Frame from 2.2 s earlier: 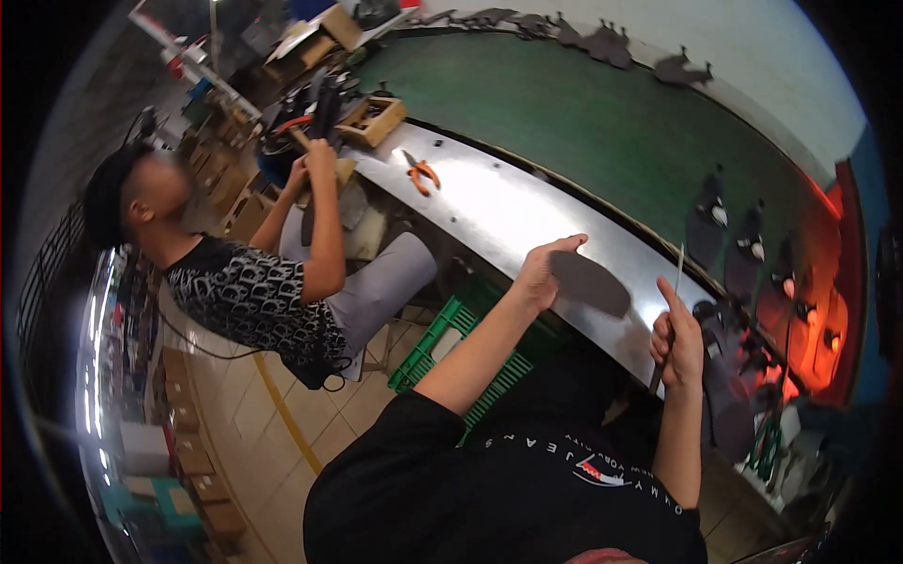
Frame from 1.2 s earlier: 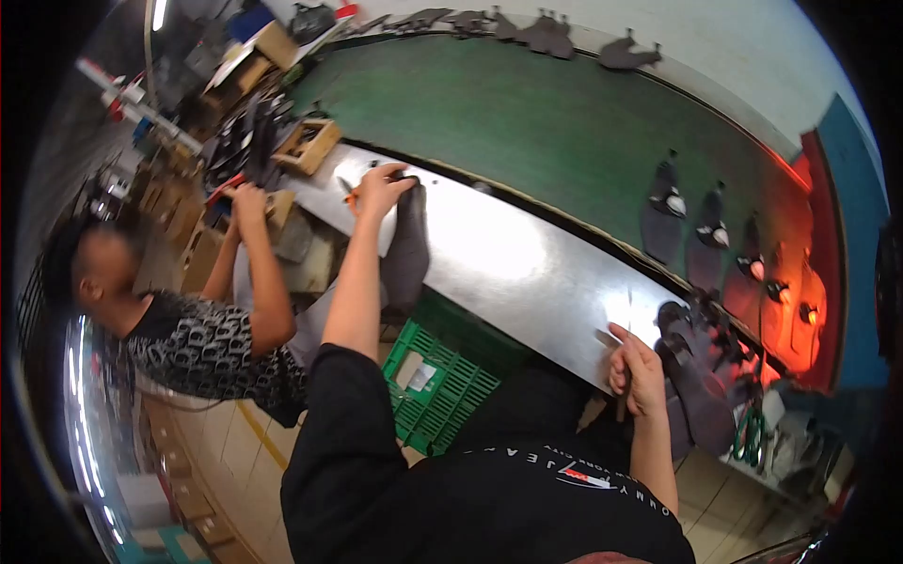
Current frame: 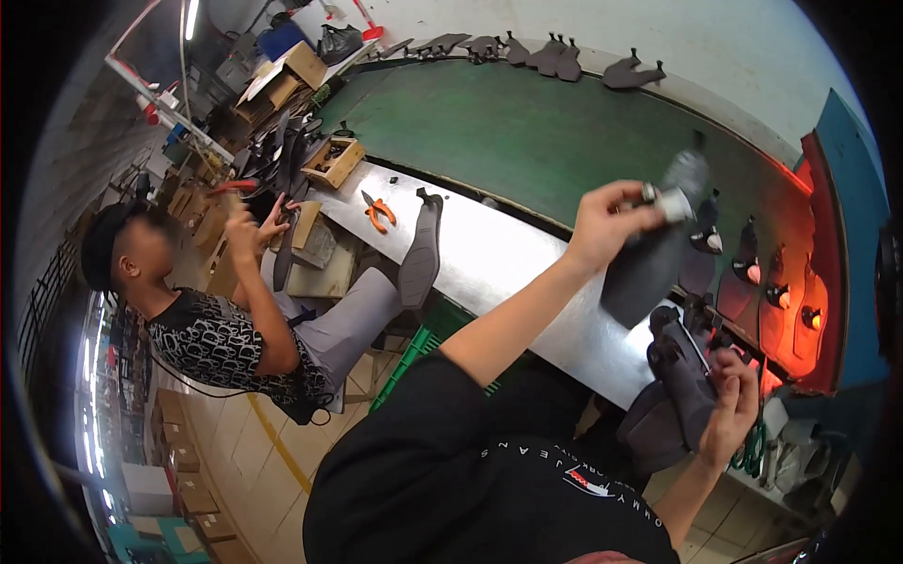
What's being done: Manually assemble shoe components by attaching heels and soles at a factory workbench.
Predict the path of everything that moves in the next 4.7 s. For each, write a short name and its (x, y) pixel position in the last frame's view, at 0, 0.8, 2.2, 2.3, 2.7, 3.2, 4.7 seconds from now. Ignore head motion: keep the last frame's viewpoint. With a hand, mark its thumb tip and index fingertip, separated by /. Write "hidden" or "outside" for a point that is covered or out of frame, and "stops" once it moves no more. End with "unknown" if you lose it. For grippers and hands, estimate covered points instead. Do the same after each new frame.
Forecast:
dark high-heeled shoe sole: (655, 240) (620, 383) (609, 401) (609, 404) stops
left hand: (656, 228)/(656, 208) (591, 374)/(605, 349) (584, 392)/(603, 369) (583, 394)/(603, 372) (571, 395)/(601, 383) (578, 391)/(613, 368) (591, 381)/(617, 364)
right hand: (730, 379)/(725, 364) (632, 416)/(662, 380) (621, 427)/(636, 388) (619, 427)/(634, 388) (611, 429)/(630, 393) (619, 418)/(631, 388) (602, 431)/(616, 418)

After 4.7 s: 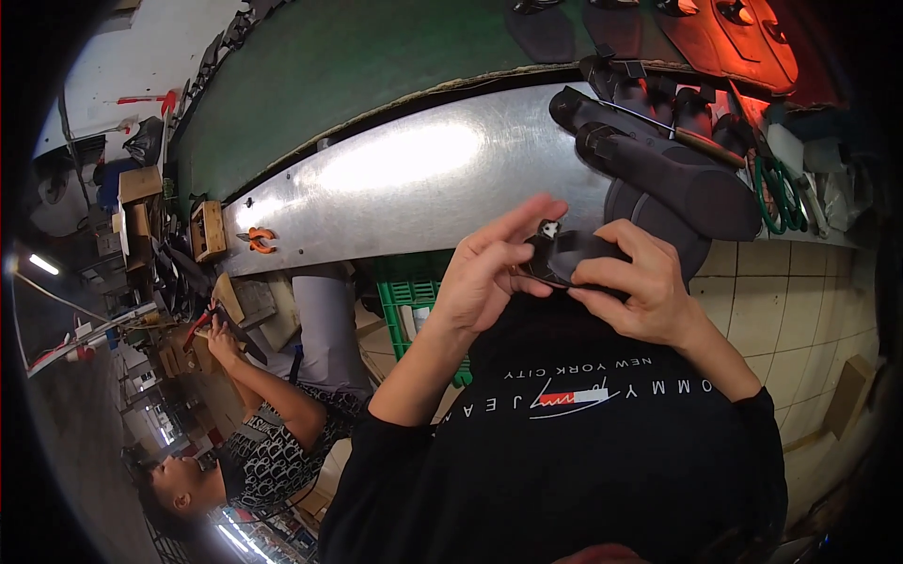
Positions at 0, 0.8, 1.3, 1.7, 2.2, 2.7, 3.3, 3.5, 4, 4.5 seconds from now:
dark high-heeled shoe sole: (573, 259) (564, 272) (557, 274) (560, 293) (489, 164) (456, 170) (514, 159) (508, 178) (493, 205) (517, 183)
thin metal rod tool with handle: (670, 131) (670, 131) (670, 131) (670, 131) (647, 123) (652, 207) (557, 224) (551, 230) (556, 249) (516, 264)
left hand: (528, 247)/(548, 204) (548, 264)/(563, 250) (550, 259)/(551, 253) (551, 280)/(546, 272) (434, 234)/(447, 211) (446, 212)/(459, 209) (483, 201)/(502, 210) (442, 201)/(488, 204) (409, 208)/(483, 214) (414, 195)/(478, 207)
right hand: (583, 294)/(586, 273) (586, 276)/(600, 270) (576, 279)/(578, 253) (581, 290)/(583, 282) (667, 127)/(665, 113) (644, 207)/(614, 160) (563, 231)/(541, 209) (564, 246)/(542, 209) (552, 242)/(522, 222) (532, 268)/(520, 263)

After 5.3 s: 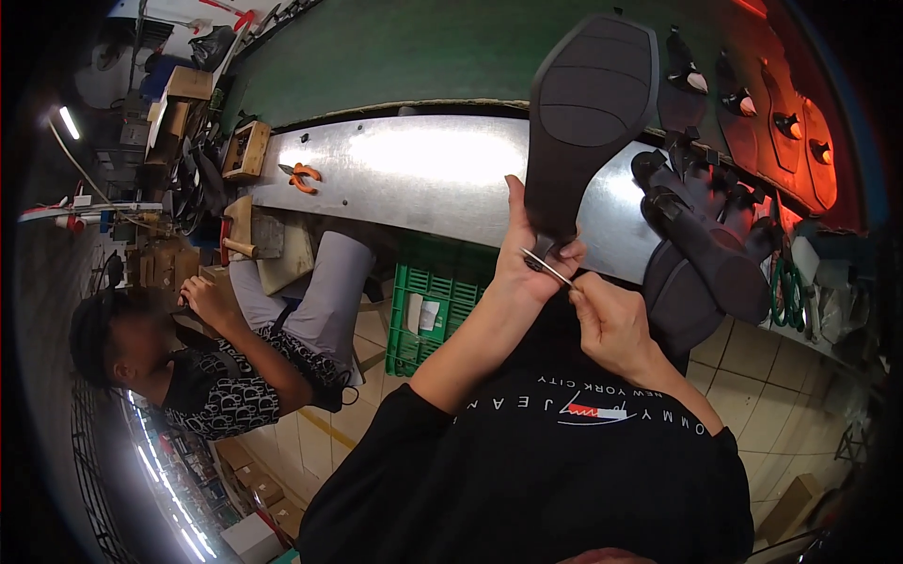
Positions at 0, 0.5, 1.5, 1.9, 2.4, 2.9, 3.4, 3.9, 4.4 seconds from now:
dark high-heeled shoe sole: (195, 336) (195, 336) (195, 336) (195, 336) (195, 336) (213, 242) (435, 212) (543, 220) (560, 252)
dark high-heeled shoe sole: (578, 134) (584, 190) (396, 140) (393, 148) stops
thin metal rod tool with handle: (569, 283) (583, 248) (687, 200) (720, 205) (716, 198) (715, 209) (745, 208) (658, 243) (660, 250)
left hand: (501, 179)/(548, 195) (539, 229)/(559, 231) (382, 193)/(358, 195) (443, 205)/(411, 192) (147, 413)/(114, 419) (116, 265)/(100, 234) (411, 117)/(427, 77) (551, 237)/(589, 202) (564, 254)/(593, 206)
right hand: (572, 300)/(578, 300) (563, 272)/(565, 220) (684, 222)/(674, 201) (720, 191)/(713, 165) (714, 199)/(715, 185) (718, 213)/(717, 196) (744, 241)/(739, 229) (616, 255)/(605, 226) (615, 273)/(609, 242)

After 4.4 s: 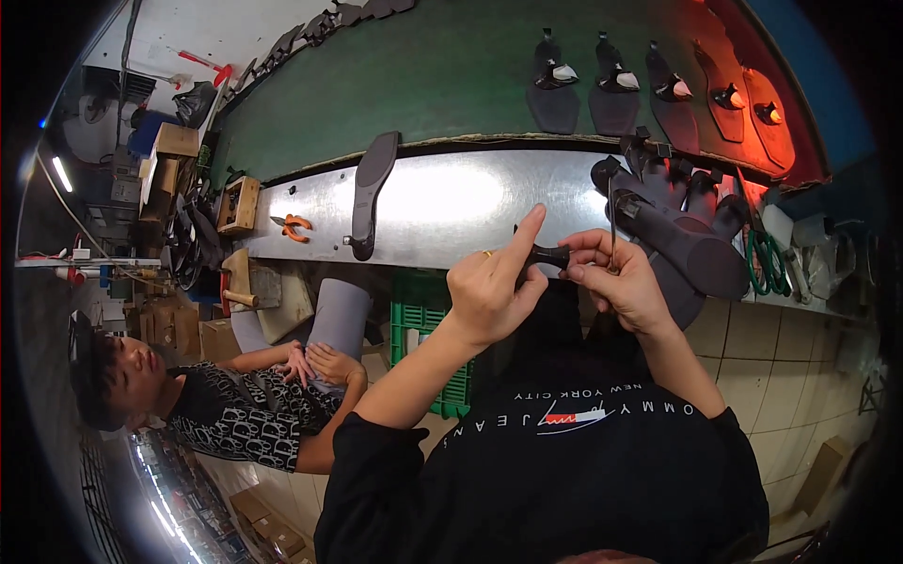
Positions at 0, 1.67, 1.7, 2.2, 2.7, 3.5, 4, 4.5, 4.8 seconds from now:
dark high-heeled shoe sole: (528, 265) (546, 332) (544, 332) (348, 227) (356, 233) (356, 233) hidden hidden hidden
dark high-heeled shoe sole: (552, 87) (552, 87) (552, 87) (552, 87) (552, 87) (598, 228) (583, 275) (582, 281) (585, 283)
thin metal rod tool with handle: (612, 243) (587, 280) (587, 279) (652, 213) (670, 204) (688, 206) stops
left hand: (523, 263)/(537, 213) (557, 288)/(578, 281) (554, 288)/(576, 279) (328, 177)/(334, 162) (523, 80)/(495, 59) (562, 232)/(562, 202) (541, 272)/(539, 241) (551, 285)/(550, 249) (550, 288)/(549, 255)
right hand: (572, 271)/(564, 245) (593, 293)/(569, 263) (593, 290)/(568, 263) (657, 225)/(640, 204) (681, 213)/(681, 202) (625, 222)/(613, 171) (607, 308)/(611, 247) (602, 309)/(600, 262) (605, 310)/(599, 265)

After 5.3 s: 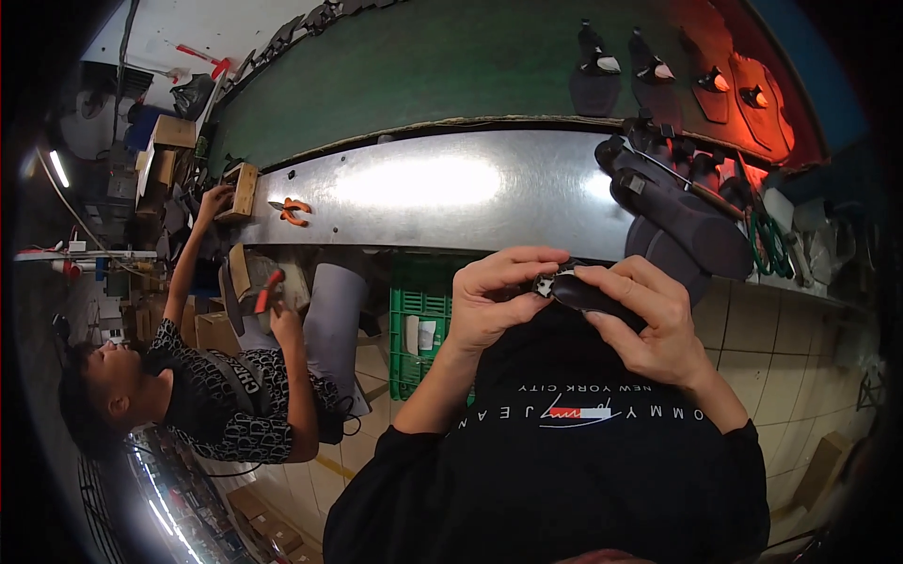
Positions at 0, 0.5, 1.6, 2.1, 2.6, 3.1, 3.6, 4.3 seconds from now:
dark high-heeled shoe sole: (581, 293) (572, 306) (569, 268) (566, 271) (578, 270) (566, 278) (566, 283) (567, 296)
left hand: (540, 300)/(550, 266) (525, 318)/(545, 287) (547, 283)/(562, 241) (547, 274)/(563, 240) (536, 256)/(553, 216) (543, 270)/(563, 257) (555, 277)/(562, 269) (561, 300)/(562, 288)
right hand: (600, 316)/(588, 273) (588, 328)/(581, 287) (588, 293)/(581, 276) (582, 305)/(582, 283) (582, 306)/(582, 286) (586, 289)/(597, 277) (582, 291)/(586, 271) (581, 304)/(587, 295)

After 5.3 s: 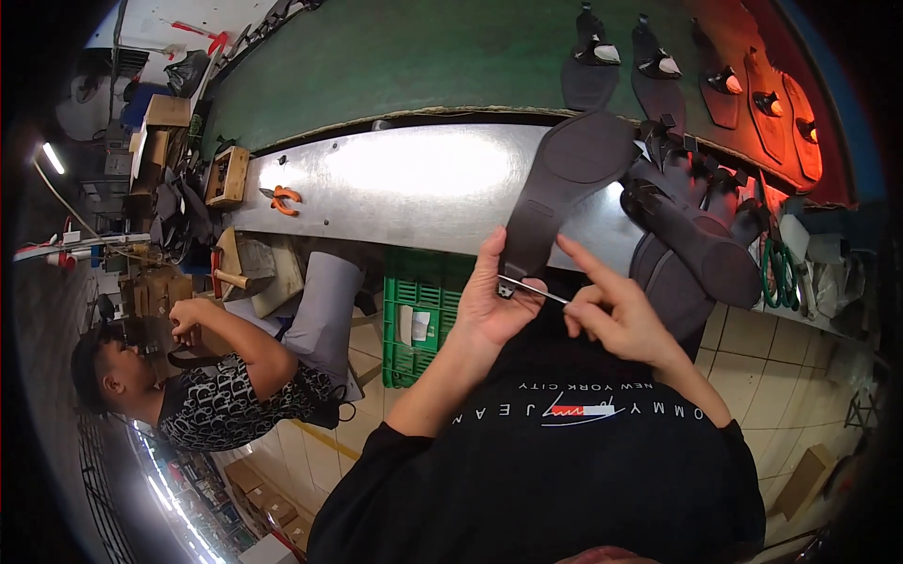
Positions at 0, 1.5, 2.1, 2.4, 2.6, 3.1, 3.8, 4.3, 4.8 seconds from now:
dark high-heeled shoe sole: (556, 190) (595, 210) (524, 148) (457, 153) (500, 158) (519, 185) (544, 195) (387, 150) (387, 150)
thin metal rod tool with handle: (567, 302) (565, 279) (557, 273) (547, 280) (542, 293) (558, 285) (538, 279) (707, 200) (707, 206)
left hand: (495, 225)/(511, 230) (437, 206)/(513, 235) (465, 195)/(523, 220) (450, 214)/(522, 226) (448, 211)/(521, 234) (465, 211)/(522, 223) (509, 229)/(524, 248) (346, 159)/(323, 149) (579, 64)/(566, 48)
right hand: (581, 304)/(567, 241) (572, 288)/(555, 279) (563, 281)/(561, 281) (552, 287)/(556, 287) (548, 299)/(554, 299) (562, 306)/(558, 298) (524, 285)/(515, 247) (714, 219)/(710, 192) (702, 225)/(711, 194)

